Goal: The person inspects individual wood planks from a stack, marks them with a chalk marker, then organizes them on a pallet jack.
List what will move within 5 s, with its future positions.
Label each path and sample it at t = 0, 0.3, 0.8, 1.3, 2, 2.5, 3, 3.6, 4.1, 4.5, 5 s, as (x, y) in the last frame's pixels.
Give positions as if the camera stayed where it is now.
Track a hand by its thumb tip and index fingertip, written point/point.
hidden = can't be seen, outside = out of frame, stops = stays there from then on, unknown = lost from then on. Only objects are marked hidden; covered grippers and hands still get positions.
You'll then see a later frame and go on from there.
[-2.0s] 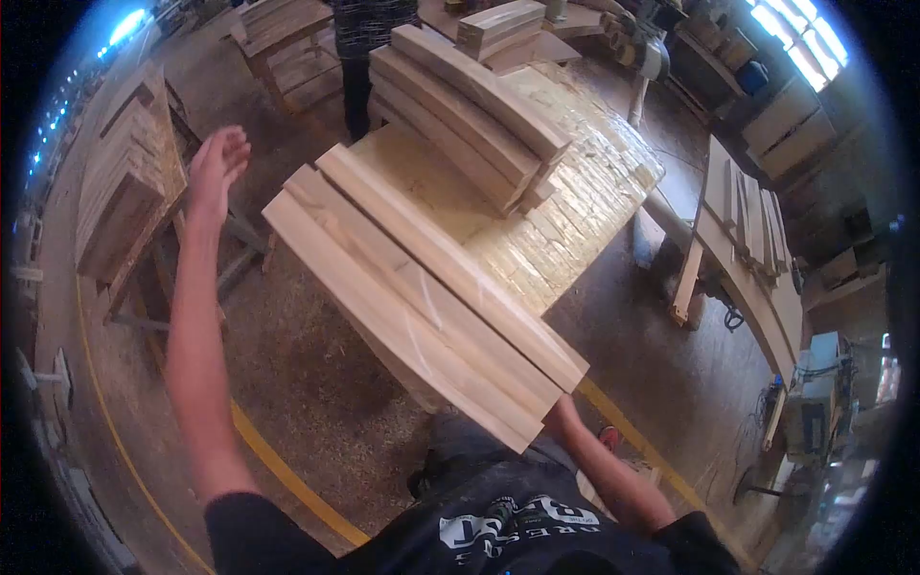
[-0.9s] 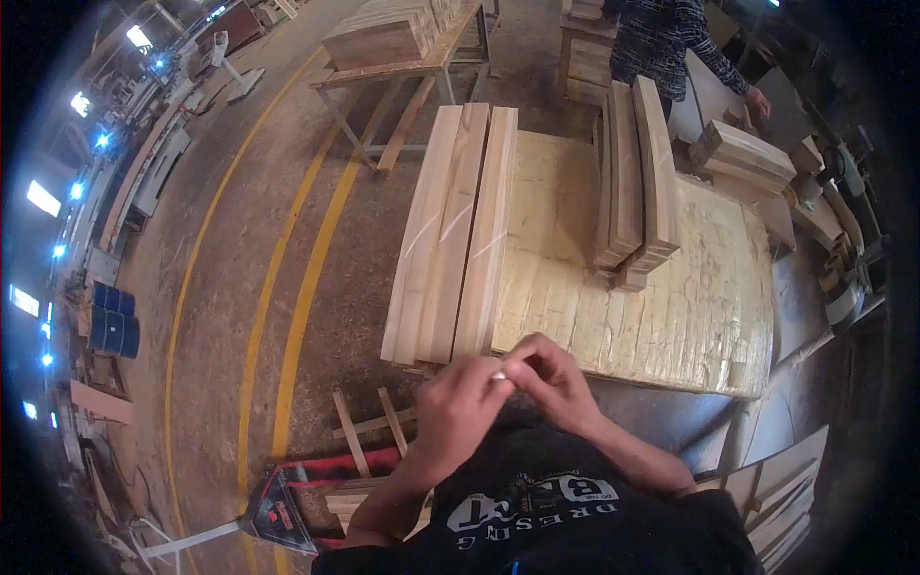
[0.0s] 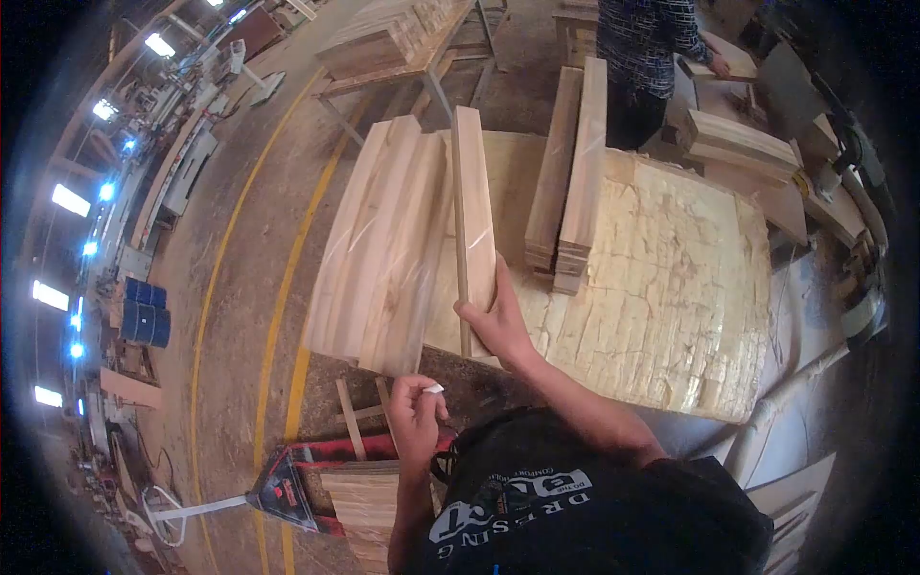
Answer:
white chalk stick: (433, 390) (443, 378) (396, 324) (464, 339) (483, 198) hidden hidden hidden (537, 291) (370, 376) (390, 364)
stack of wood planks: (569, 172) (569, 172) (569, 172) (569, 172) (569, 172) (569, 170) (607, 194) (755, 246) (750, 237) stops
wood plank: (473, 216) (487, 261) (478, 255) (525, 197) (552, 148) hidden hidden hidden hidden hidden hidden
left hand: (434, 392)/(435, 387) (444, 377)/(437, 375) (411, 336)/(404, 343) (458, 332)/(461, 329) (481, 196)/(492, 200) (540, 163)/(544, 173) (573, 200)/(576, 214) (717, 227)/(712, 229) (533, 294)/(534, 292) (371, 375)/(373, 369) (447, 359)/(447, 354)
right hand: (462, 299)/(483, 256) (479, 284)/(464, 288) (463, 267)/(458, 273) (510, 228)/(492, 234) (646, 238)/(621, 242) (602, 160)/(588, 158) (639, 190)/(616, 187) (786, 304)/(775, 301) (793, 390)/(789, 393) (529, 279)/(521, 262) (466, 259)/(455, 261)

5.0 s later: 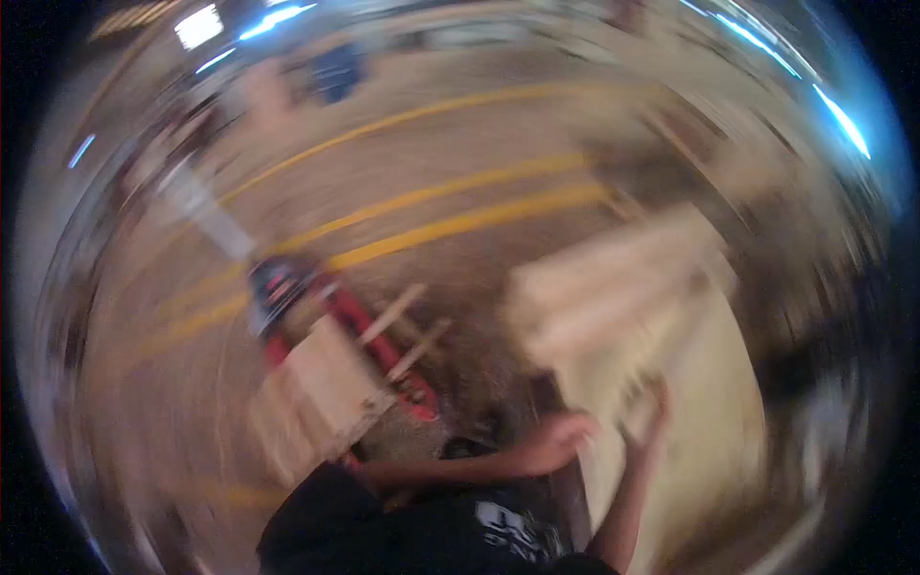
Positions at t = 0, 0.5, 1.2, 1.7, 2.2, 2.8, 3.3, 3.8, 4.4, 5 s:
white chalk stick: (548, 393) (582, 411) (669, 382) (611, 397) (605, 414) (535, 356) (572, 402) (603, 377) (658, 433) (678, 436)
wood plank: hidden hidden (706, 373) (725, 351) (727, 350) (715, 351) stops
wood plank: hidden hidden (633, 305) (633, 305) (633, 305) (633, 305) (671, 327) (721, 371) (725, 421) (725, 401)
left hand: (585, 438)/(588, 433) (587, 415)/(578, 406) (658, 375)/(652, 374) (612, 402)/(606, 396) (605, 414)/(599, 407) (531, 360)/(530, 357) (569, 398)/(572, 395) (600, 376)/(601, 374) (659, 433)/(658, 424) (674, 438)/(674, 429)
right hand: (656, 387)/(642, 374) (681, 403)/(688, 378) (711, 364)/(698, 355) (754, 354)/(728, 342) (725, 350)/(711, 344) (605, 359)/(594, 355) (650, 352)/(652, 347) (741, 380)/(714, 368) (728, 443)/(707, 420) (720, 417)/(702, 403)

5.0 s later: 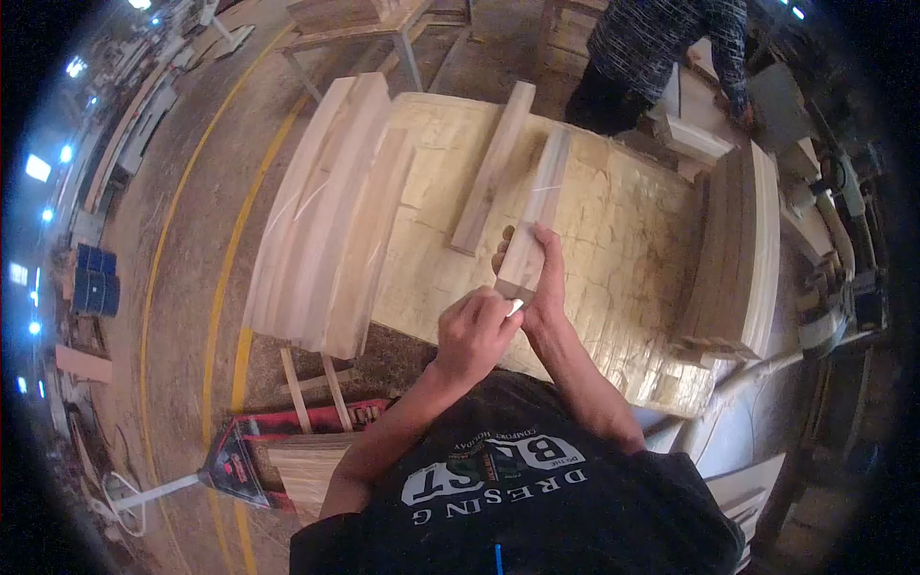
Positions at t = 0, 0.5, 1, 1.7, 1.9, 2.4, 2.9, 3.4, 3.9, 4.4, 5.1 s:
white chalk stick: (515, 306) (435, 289) (446, 244) (406, 360) (399, 352) (534, 313) (406, 311) (273, 361) (377, 357) (410, 334) (376, 316)
wood plank: (535, 211) (503, 176) (471, 143) stops
wood plank: hidden hidden (316, 205) (351, 181) (405, 180) (548, 219) (530, 178) (484, 174) stops
wood plank: hidden hidden hidden (297, 206) (297, 206) (297, 206) (297, 206) (297, 206) (340, 197) (411, 173) (543, 160)
left hand: (514, 309)/(500, 308) (431, 282)/(432, 287) (442, 248)/(440, 251) (397, 360)/(387, 362) (406, 354)/(392, 354) (533, 317)/(527, 311) (405, 309)/(394, 315) (272, 362)/(271, 360) (361, 353)/(353, 357) (418, 332)/(392, 334) (375, 318)/(367, 320)
right hand: (546, 231)/(516, 237) (494, 212)/(472, 211) (511, 201)/(520, 193) (328, 218)/(351, 209) (390, 214)/(401, 213) (567, 193)/(538, 202) (521, 186)/(524, 183) (410, 225)/(415, 202) (334, 246)/(346, 240) (414, 184)/(387, 195) (532, 191)/(540, 174)

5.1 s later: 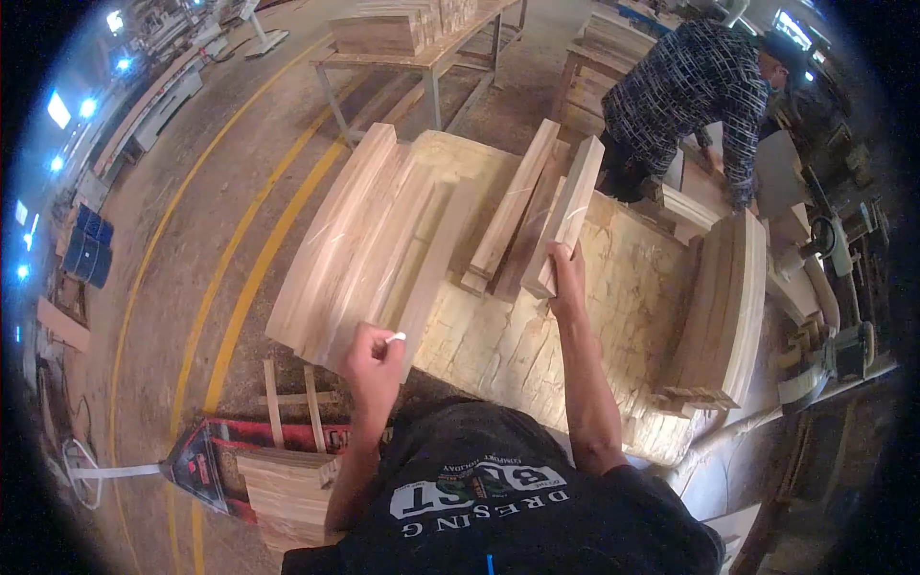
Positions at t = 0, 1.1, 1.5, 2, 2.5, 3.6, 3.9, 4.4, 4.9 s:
white chalk stick: (397, 336) (427, 388) (451, 338) (326, 292) (400, 372) (410, 352) (437, 302) (440, 301) (453, 279)
wood plank: (565, 216) (507, 204) (507, 204) hidden hidden hidden hidden hidden hidden
wood plank: (436, 273) (455, 258) (477, 245) (498, 229) (533, 202) (542, 195) stops
wood plank: hidden hidden hidden hidden hidden (431, 235) (448, 233) (506, 204) (511, 193)
left hand: (396, 338)/(388, 339) (434, 386)/(420, 379) (454, 344)/(442, 340) (330, 296)/(321, 299) (394, 370)/(386, 373) (418, 355)/(405, 351) (426, 303)/(416, 308) (437, 294)/(438, 296) (446, 278)/(450, 278)
right hand: (551, 243)/(558, 228) (462, 254)/(438, 263) (501, 224)/(465, 228) (493, 240)/(484, 242) (515, 221)/(537, 204) (427, 232)/(419, 241) (438, 229)/(430, 238) (469, 225)/(507, 215) (493, 247)/(518, 225)

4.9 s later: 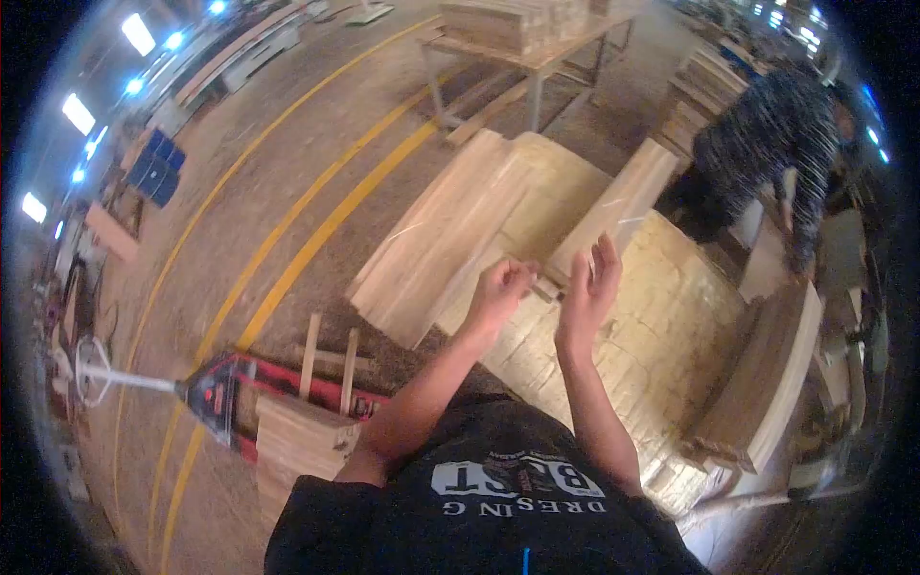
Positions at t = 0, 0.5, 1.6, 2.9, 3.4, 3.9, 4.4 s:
white chalk stick: (532, 277) (426, 348) (436, 277) (461, 379) (488, 383) (505, 333) (490, 321)
wood plank: hidden (459, 256) (563, 221) (610, 198) stops
wood plank: hidden hidden (485, 232) (480, 270) (508, 258) (521, 250) (517, 254)
left hand: (526, 275)/(529, 276) (415, 351)/(412, 351) (436, 279)/(434, 279) (458, 378)/(456, 379) (488, 384)/(479, 375) (500, 344)/(492, 338) (472, 319)/(463, 318)
right hand: (580, 256)/(607, 240) (441, 287)/(457, 285) (546, 240)/(547, 236) (459, 294)/(486, 287) (512, 254)/(494, 259) (540, 241)/(508, 238) (534, 245)/(504, 246)

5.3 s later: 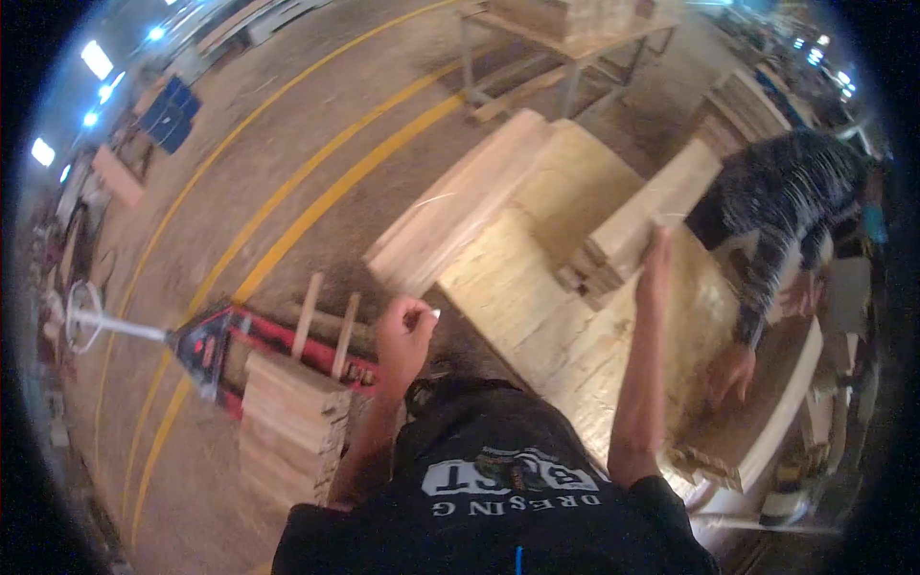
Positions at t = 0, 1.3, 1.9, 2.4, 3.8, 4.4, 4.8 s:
white chalk stick: (434, 313) (534, 381) (576, 373) (463, 334) (538, 392) (461, 410) (499, 400)
wood plank: hidden (587, 300) (586, 297) (651, 277) (685, 273) stops
wood plank: hidden (520, 267) (520, 267) (520, 267) (547, 278) (624, 181) (581, 281)
left hand: (428, 315)/(424, 314) (535, 381)/(530, 377) (572, 376)/(567, 377) (459, 335)/(454, 339) (539, 391)/(534, 387) (467, 402)/(464, 403) (497, 397)/(497, 394)
right hand: (665, 231)/(663, 225) (600, 313)/(573, 309) (590, 301)/(570, 299) (649, 316)/(640, 295) (553, 289)/(537, 274) (554, 277)/(586, 242) (599, 258)/(583, 257)

